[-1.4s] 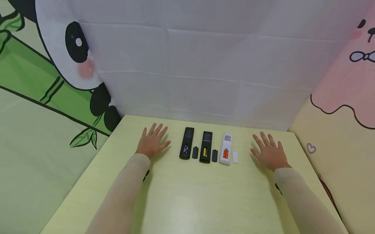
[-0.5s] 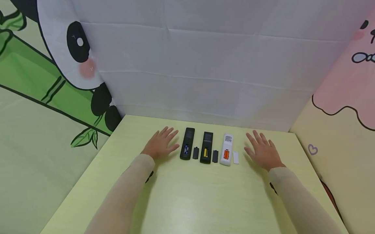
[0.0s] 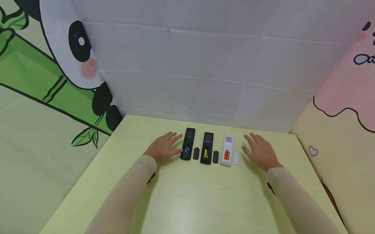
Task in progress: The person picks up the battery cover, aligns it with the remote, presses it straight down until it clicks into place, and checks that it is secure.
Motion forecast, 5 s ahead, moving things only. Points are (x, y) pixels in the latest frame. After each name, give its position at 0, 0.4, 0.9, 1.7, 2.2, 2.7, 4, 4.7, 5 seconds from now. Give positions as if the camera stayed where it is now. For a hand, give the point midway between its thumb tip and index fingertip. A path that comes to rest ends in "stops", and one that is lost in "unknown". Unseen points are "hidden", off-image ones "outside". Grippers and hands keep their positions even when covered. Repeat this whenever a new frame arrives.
left hand: (177, 142) (179, 144) (181, 147) (182, 150) stops
right hand: (238, 141) (233, 141) (227, 141) (223, 141) (218, 141) (213, 143) (196, 148) (192, 149) (192, 149)

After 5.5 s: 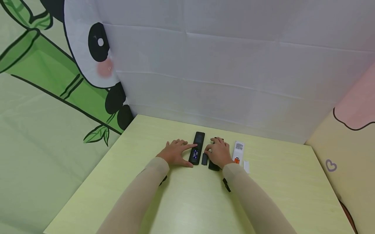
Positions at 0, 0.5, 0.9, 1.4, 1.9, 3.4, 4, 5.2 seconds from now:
black battery cover: (204, 159) (204, 159) (201, 155) (198, 152) (198, 152) (195, 156) stops
right hand: (200, 153) (199, 152) (198, 148) (195, 145) (193, 144) (190, 147) stops

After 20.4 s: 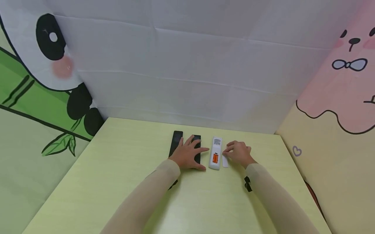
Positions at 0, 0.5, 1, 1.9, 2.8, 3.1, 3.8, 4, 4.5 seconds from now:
white battery cover: (225, 161) (225, 162) (225, 162) (223, 158) (218, 156) (217, 157) stops
right hand: (218, 153) (218, 155) (219, 155) (217, 151) (213, 148) (212, 149) stops

